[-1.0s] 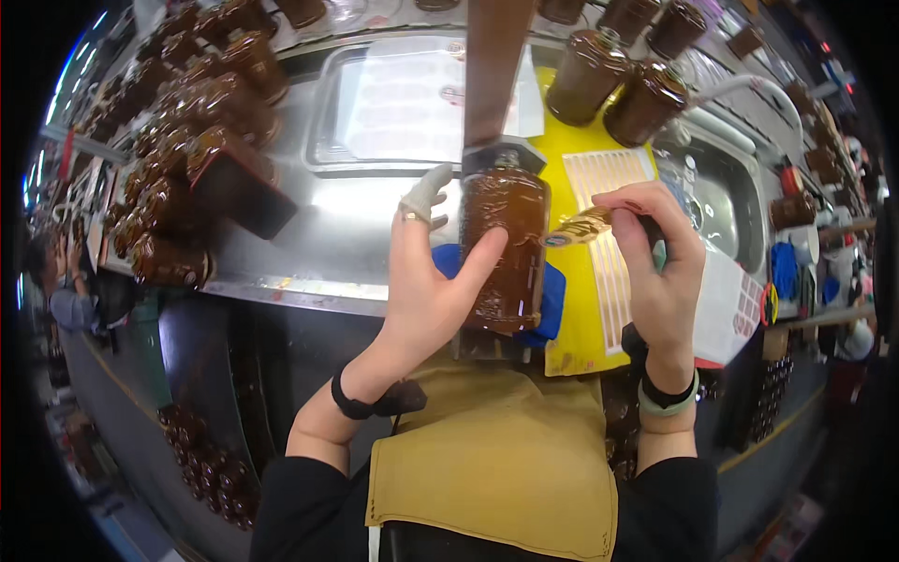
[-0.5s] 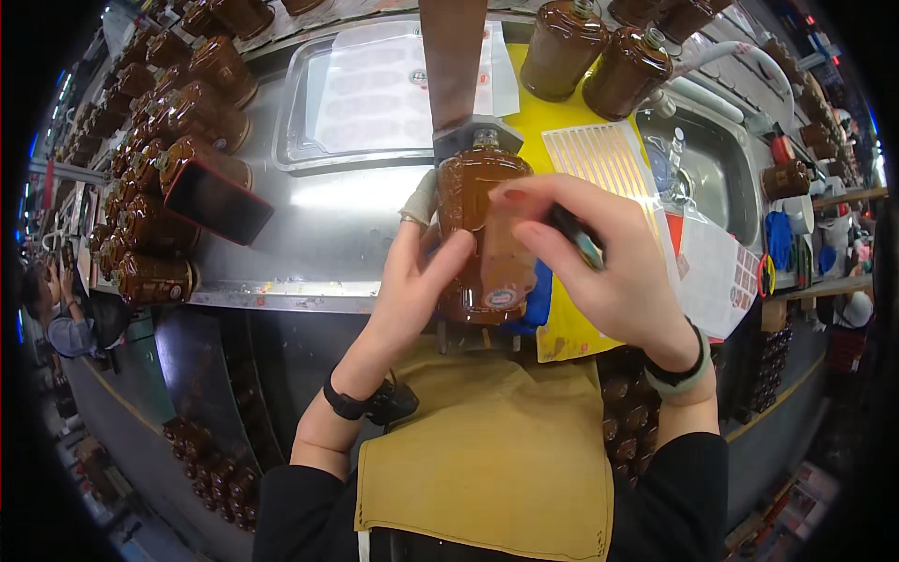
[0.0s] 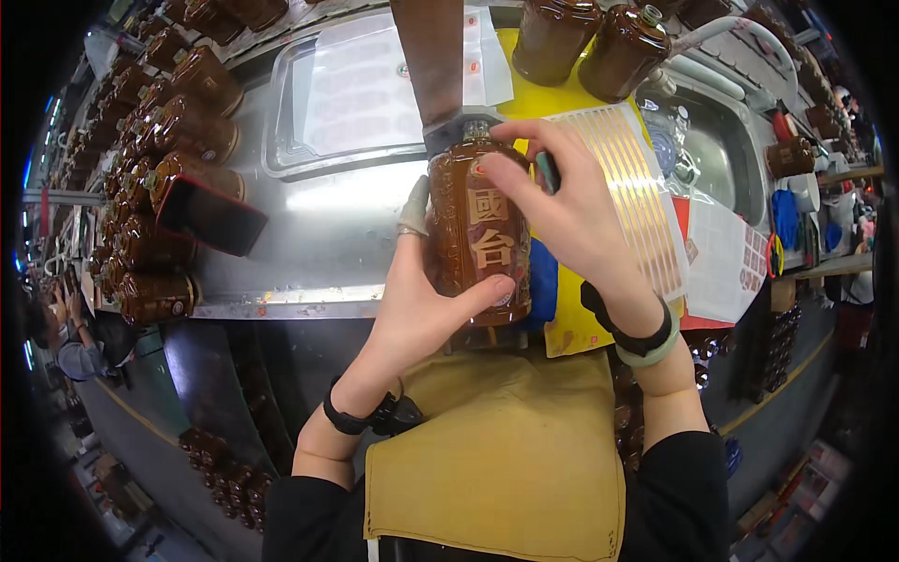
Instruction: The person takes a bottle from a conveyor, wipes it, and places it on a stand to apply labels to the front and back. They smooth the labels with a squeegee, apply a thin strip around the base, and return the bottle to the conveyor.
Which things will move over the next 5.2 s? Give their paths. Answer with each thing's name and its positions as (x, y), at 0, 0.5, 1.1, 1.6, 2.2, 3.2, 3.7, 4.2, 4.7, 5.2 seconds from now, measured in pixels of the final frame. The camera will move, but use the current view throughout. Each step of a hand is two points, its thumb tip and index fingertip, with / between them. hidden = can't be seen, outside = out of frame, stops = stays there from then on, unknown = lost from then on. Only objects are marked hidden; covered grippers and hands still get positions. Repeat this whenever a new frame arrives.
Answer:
green squeegee: (546, 170) (543, 162) (543, 162) (556, 171) (560, 214) (549, 228) (511, 184) (557, 170) (550, 173) (544, 167)
left hand: (504, 277)/(436, 178) (500, 266)/(440, 178) (502, 264)/(441, 178) (495, 256)/(434, 174) unknown
right hand: (492, 164)/(507, 137) (476, 166)/(499, 145) (475, 166)/(496, 145) (491, 169)/(505, 139) (492, 211)/(515, 155) (539, 209)/(547, 146) (528, 184)/(500, 156) (509, 168)/(516, 144) (495, 168)/(508, 159) (494, 155)/(508, 160)

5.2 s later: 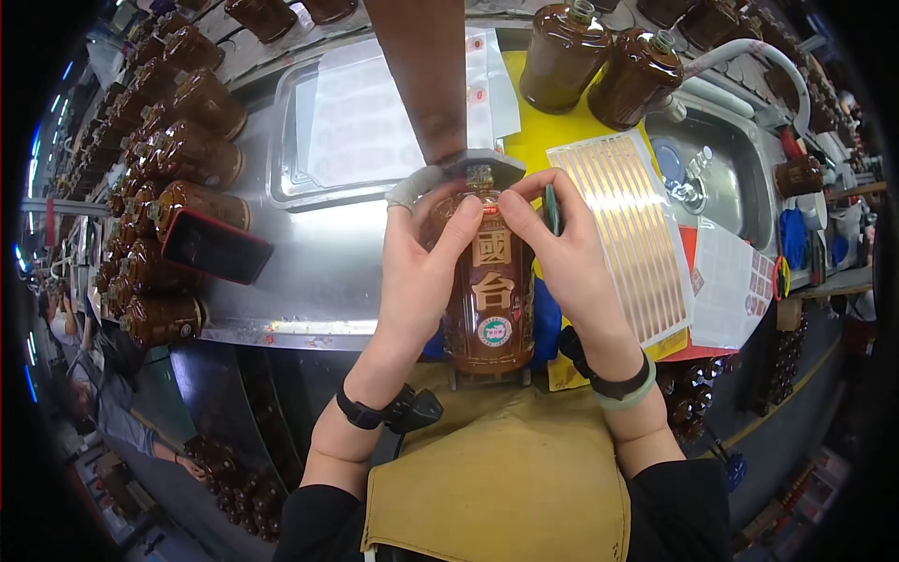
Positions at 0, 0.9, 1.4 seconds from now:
green squeegee: (551, 209) (559, 253) (553, 255)
left hand: (470, 200)/(442, 176) (488, 271)/(489, 213) (482, 285)/(478, 212)
right hand: (500, 199)/(514, 200) (499, 256)/(526, 200) (495, 267)/(524, 204)

